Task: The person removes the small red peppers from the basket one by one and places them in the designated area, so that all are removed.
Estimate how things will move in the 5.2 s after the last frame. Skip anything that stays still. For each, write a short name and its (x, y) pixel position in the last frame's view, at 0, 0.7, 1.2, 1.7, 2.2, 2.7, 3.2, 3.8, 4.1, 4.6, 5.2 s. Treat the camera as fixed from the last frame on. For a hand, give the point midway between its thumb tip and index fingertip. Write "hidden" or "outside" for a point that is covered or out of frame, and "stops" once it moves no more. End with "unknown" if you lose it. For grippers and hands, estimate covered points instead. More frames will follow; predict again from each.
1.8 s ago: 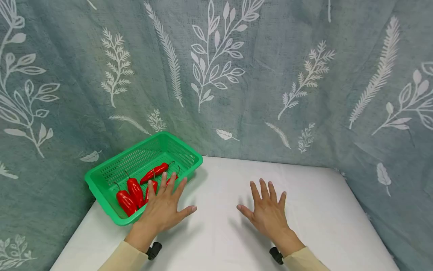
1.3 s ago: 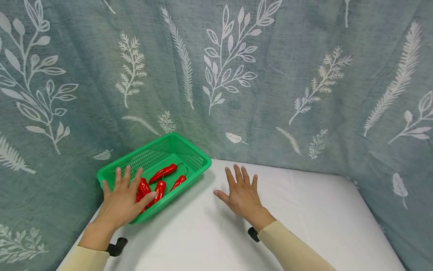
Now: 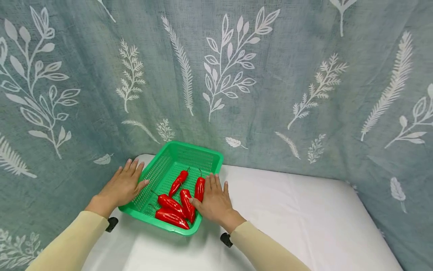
green plastic basket: (175, 187) (202, 194) (230, 199) stops
red pepper: (171, 205) (201, 217) (227, 221) (230, 221) (228, 220) (228, 220) (228, 220) (224, 220) (225, 220) (229, 204) (238, 195)
red pepper: (171, 218) (207, 229) (235, 235) stops
red pepper: (187, 205) (217, 211) (243, 215) (248, 214) (252, 214) stops
left hand: (154, 172) (183, 183) (210, 186) (207, 186) stops
right hand: (204, 184) (238, 188) (266, 194) (269, 195) (268, 194) (247, 188) (223, 208) (223, 215) (223, 216) (228, 196) (237, 184)

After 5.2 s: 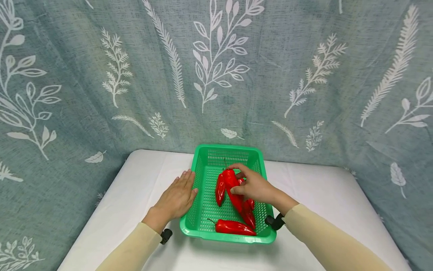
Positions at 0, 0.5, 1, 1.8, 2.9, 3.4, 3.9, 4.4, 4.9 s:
red pepper: (233, 189) (254, 178) (280, 170) (278, 184) (276, 186) (276, 186) (275, 191) stops
right hand: (233, 178) (255, 167) (282, 158) (279, 174) (276, 178) (277, 178) (279, 176) (278, 171) (251, 172)

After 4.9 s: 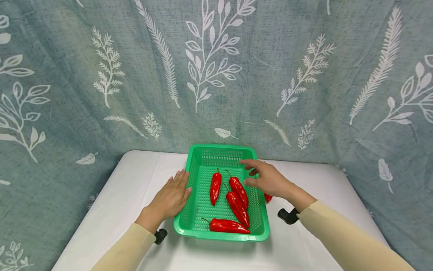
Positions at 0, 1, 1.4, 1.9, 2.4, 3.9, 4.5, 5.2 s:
red pepper: (229, 226) (229, 226) (229, 226) (227, 226) (221, 216) (249, 176) (275, 170) (282, 182)
right hand: (245, 171) (217, 214) (220, 219) (220, 220) (217, 207) (250, 164) (276, 158) (285, 172)

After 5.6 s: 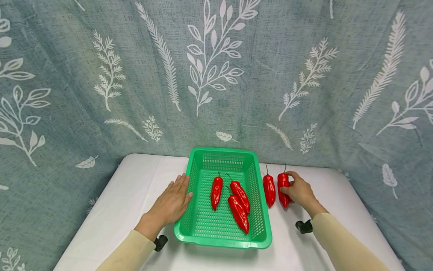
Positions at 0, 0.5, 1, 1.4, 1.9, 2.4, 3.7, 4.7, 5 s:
right hand: (286, 180) (285, 182) (284, 182) (283, 183) (283, 183) (285, 183) (252, 170) (232, 197) (228, 202)

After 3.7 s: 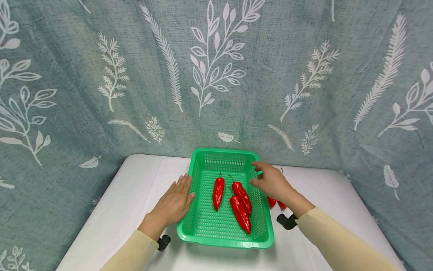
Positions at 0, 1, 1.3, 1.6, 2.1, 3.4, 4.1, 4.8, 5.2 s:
red pepper: (241, 214) (241, 214) (238, 215) (237, 217) (234, 220) (227, 206) (234, 199) (239, 193) (244, 190)
right hand: (254, 170) (234, 197) (230, 202) (229, 206) (230, 211) (223, 197) (231, 188) (237, 182) (242, 178)

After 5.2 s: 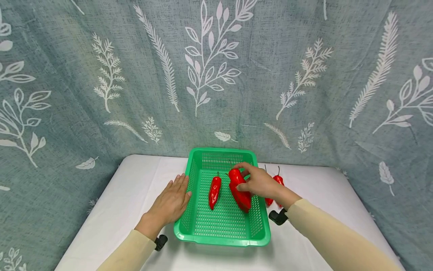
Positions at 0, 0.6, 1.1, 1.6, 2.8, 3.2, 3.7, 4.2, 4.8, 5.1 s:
red pepper: (240, 188) (251, 181) (257, 178) (263, 176) (286, 179) (293, 183) (295, 188) (294, 190) stops
right hand: (239, 177) (251, 170) (257, 166) (263, 164) (286, 168) (294, 173) (297, 178) (296, 180) stops

